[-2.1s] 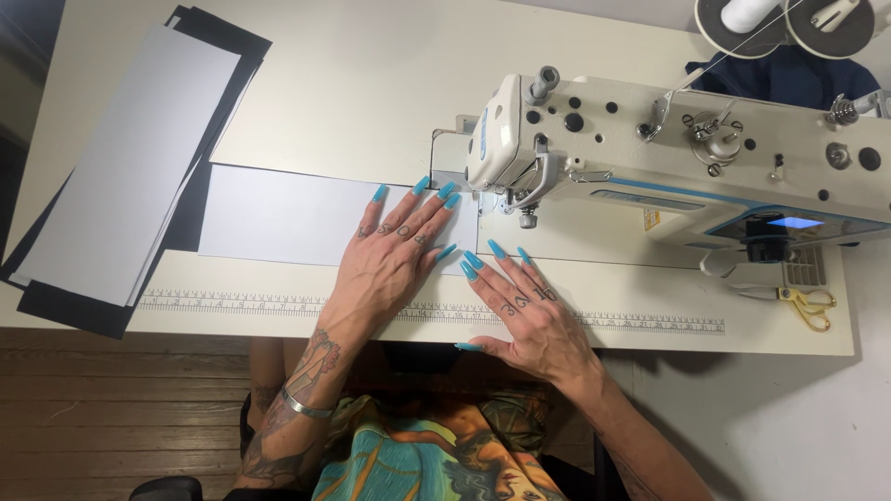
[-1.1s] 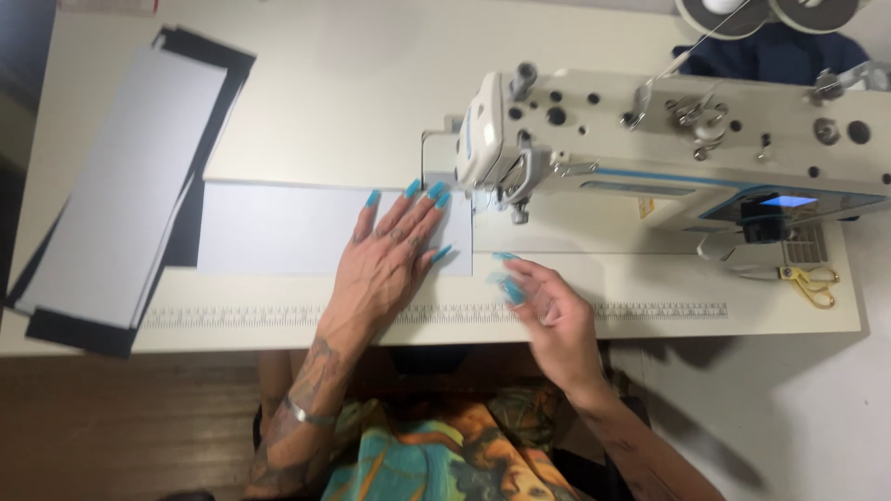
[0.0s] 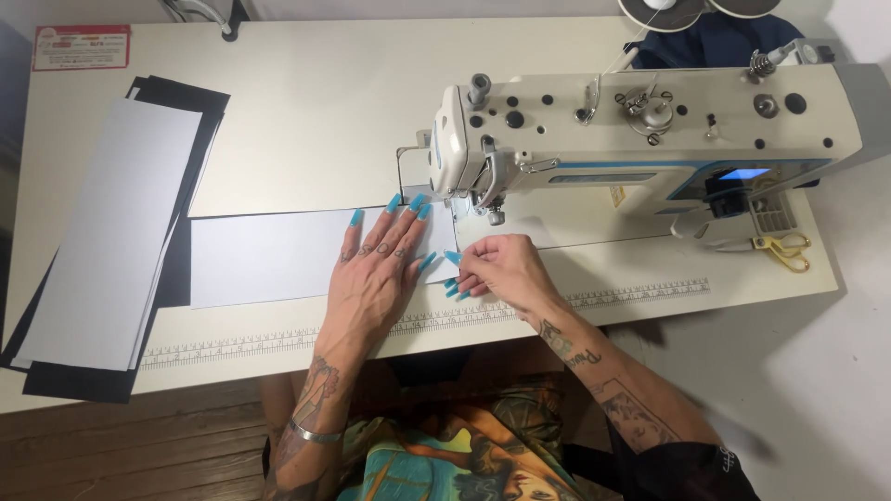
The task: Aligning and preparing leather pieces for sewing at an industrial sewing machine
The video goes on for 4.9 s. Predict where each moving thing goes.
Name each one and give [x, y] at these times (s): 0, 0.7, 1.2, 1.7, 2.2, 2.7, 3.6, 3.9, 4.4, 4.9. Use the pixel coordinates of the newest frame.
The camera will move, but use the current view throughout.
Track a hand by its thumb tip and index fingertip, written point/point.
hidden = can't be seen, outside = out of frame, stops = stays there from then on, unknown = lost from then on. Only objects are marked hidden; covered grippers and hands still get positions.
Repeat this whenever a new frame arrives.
white-backed black leather strip: [312, 253] [314, 251] [314, 252] [313, 252] [312, 250] [312, 253] [316, 265] [315, 274] [305, 278] [317, 280]
left hand: [426, 255]/[425, 213] [427, 255]/[426, 213] [427, 256]/[426, 214] [429, 259]/[426, 216] [428, 258]/[426, 215] [427, 258]/[424, 216] [435, 269]/[428, 227] [439, 277]/[427, 230] [437, 289]/[430, 240] [442, 288]/[430, 240]
right hand: [459, 263]/[462, 265] [462, 262]/[463, 263] [461, 263]/[462, 265] [470, 305]/[458, 276] [469, 313]/[453, 277] [466, 317]/[453, 278] [487, 308]/[473, 268] [471, 326]/[455, 289] [543, 297]/[557, 269] [654, 274]/[683, 250]

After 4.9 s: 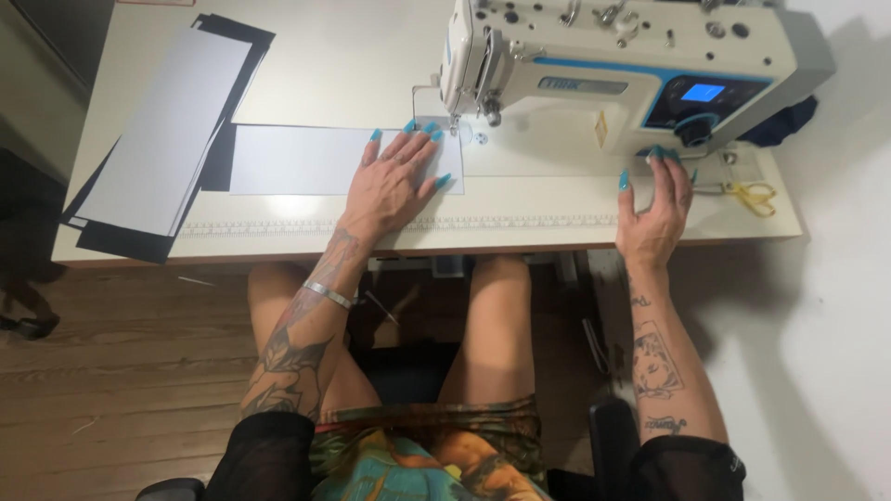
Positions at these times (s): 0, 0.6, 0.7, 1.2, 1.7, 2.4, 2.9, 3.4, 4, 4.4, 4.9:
white-backed black leather strip: [334, 160] [332, 154] [334, 157] [335, 150] [333, 151] [333, 141] [336, 134] [336, 125] [337, 115] [341, 104] [340, 99]
left hand: [441, 175]/[434, 141] [442, 169]/[435, 135] [442, 167]/[435, 133] [440, 165]/[435, 131] [439, 166]/[436, 131] [437, 155]/[435, 122] [427, 142]/[435, 111] [428, 133]/[434, 102] [422, 122]/[431, 94] [423, 113]/[433, 84] [424, 104]/[431, 75]

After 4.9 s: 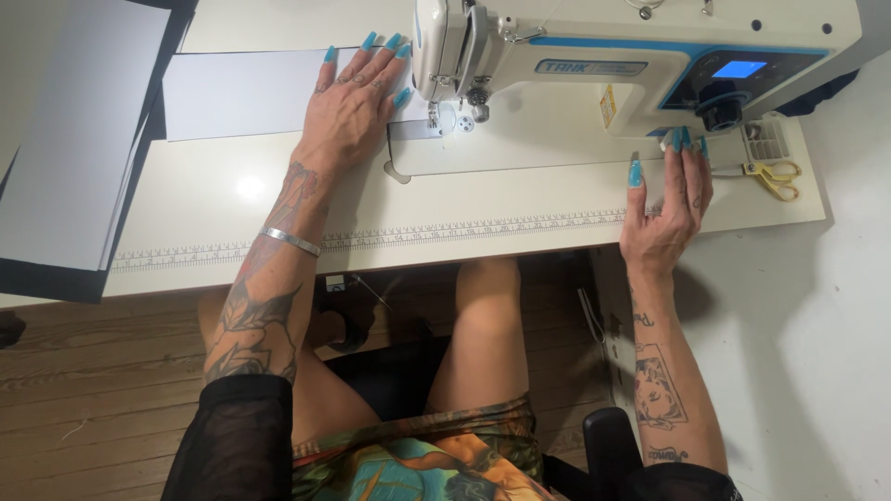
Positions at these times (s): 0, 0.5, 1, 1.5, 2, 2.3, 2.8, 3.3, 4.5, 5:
white-backed black leather strip: hidden hidden hidden hidden hidden hidden [114, 153] [99, 193] [351, 198] [379, 233]
plain white rectangular strip: [75, 131] [75, 131] [75, 131] [75, 131] [64, 136] [61, 127] [53, 104] [51, 186] [83, 267] [76, 188]
left hand: [396, 94]/[403, 55] [392, 102]/[406, 64] [398, 91]/[406, 53] [363, 80]/[358, 29] [90, 131]/outside [77, 126]/[16, 109] [27, 98]/outside [65, 220]/[70, 238] outside outside
right hand: [645, 179]/[668, 149] [645, 174]/[659, 154] [639, 177]/[675, 147] [629, 179]/[673, 149] [618, 188]/[661, 154] [558, 228]/[593, 194] [493, 286]/[510, 252] [456, 280]/[450, 238] [444, 268]/[434, 189] [514, 258]/[499, 241]

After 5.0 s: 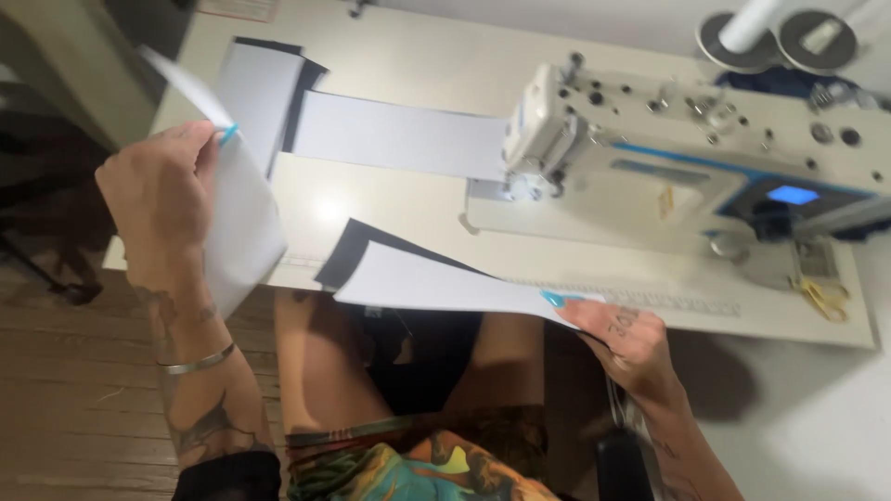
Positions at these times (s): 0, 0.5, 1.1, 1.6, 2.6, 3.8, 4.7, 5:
white-backed black leather strip: [459, 283] [493, 318] [537, 346] [507, 340] [493, 333] [502, 343] [512, 359] [440, 295]
plain white rectangular strip: [239, 202] [86, 38] [214, 205] stops
left hand: [207, 134]/[189, 176] [67, 79]/[73, 61] [415, 357]/[449, 250] [484, 325]/[475, 326] [455, 316]/[451, 323] [458, 327]/[461, 325] [440, 385]/[434, 387] [382, 282]/[378, 274]
right hand: [574, 329]/[563, 311] [590, 326]/[571, 328] [547, 429]/[505, 407] [672, 333]/[612, 345] [537, 346]/[549, 373] [554, 352]/[554, 338] [624, 318]/[632, 311] [562, 278]/[566, 282]

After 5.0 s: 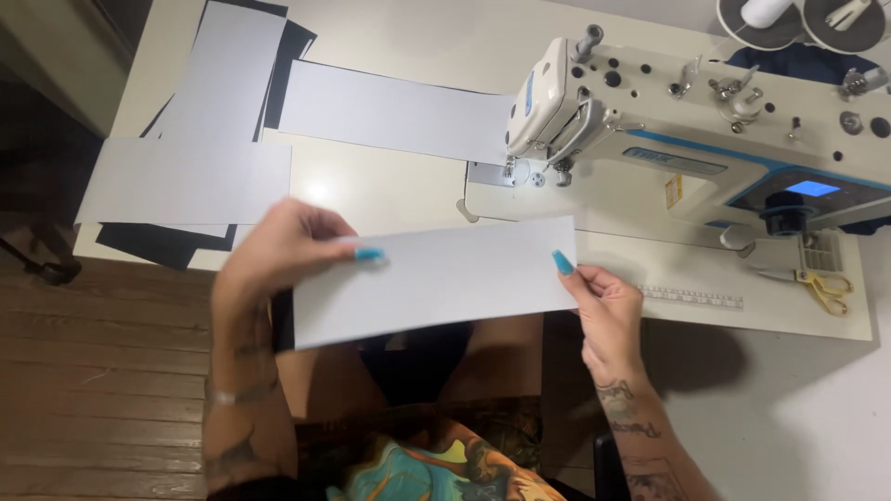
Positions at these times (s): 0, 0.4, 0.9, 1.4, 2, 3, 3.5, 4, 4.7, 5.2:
white-backed black leather strip: [432, 281] [431, 239] [433, 247] [445, 253] [472, 246] [440, 230] [385, 212] [387, 207] [386, 194] [385, 184]
left hand: [369, 268]/[365, 258] [339, 202]/[342, 191] [353, 117]/[298, 90] [377, 153]/[344, 95] [345, 204]/[324, 167] [294, 214]/[273, 220] [276, 202]/[248, 189] [462, 246]/[465, 192] [457, 239]/[458, 189] [456, 230]/[459, 181]
right hand: [561, 265]/[564, 269] [556, 248]/[559, 254] [546, 255]/[555, 259] [551, 256]/[555, 265] [602, 283]/[603, 276] [595, 280]/[602, 285] [523, 231]/[529, 228] [521, 236]/[535, 223] [521, 222]/[544, 215] [518, 213]/[542, 208]

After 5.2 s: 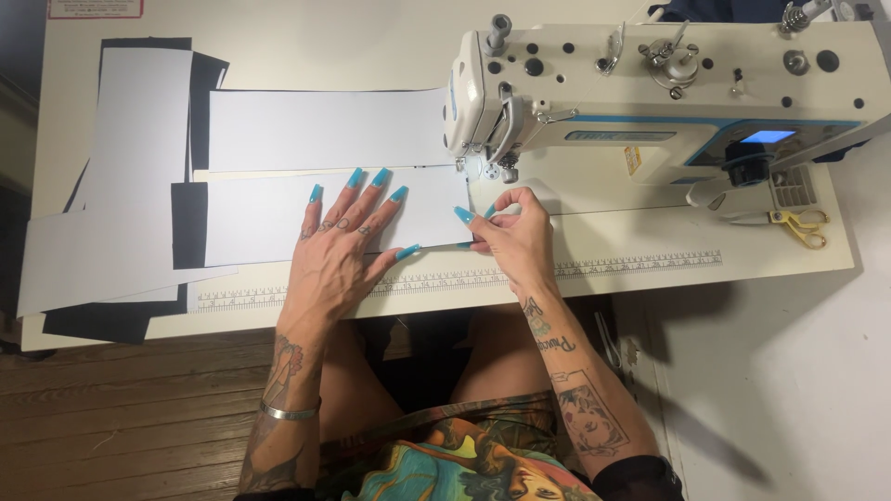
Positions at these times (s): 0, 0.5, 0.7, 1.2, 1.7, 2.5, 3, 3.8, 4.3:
right hand: [470, 216]/[494, 205] [472, 216]/[498, 206] [473, 217]/[499, 208] [479, 224]/[500, 215] [473, 284]/[463, 248] [473, 295]/[467, 252] [477, 290]/[470, 240] [473, 286]/[461, 249] [472, 294]/[462, 251]

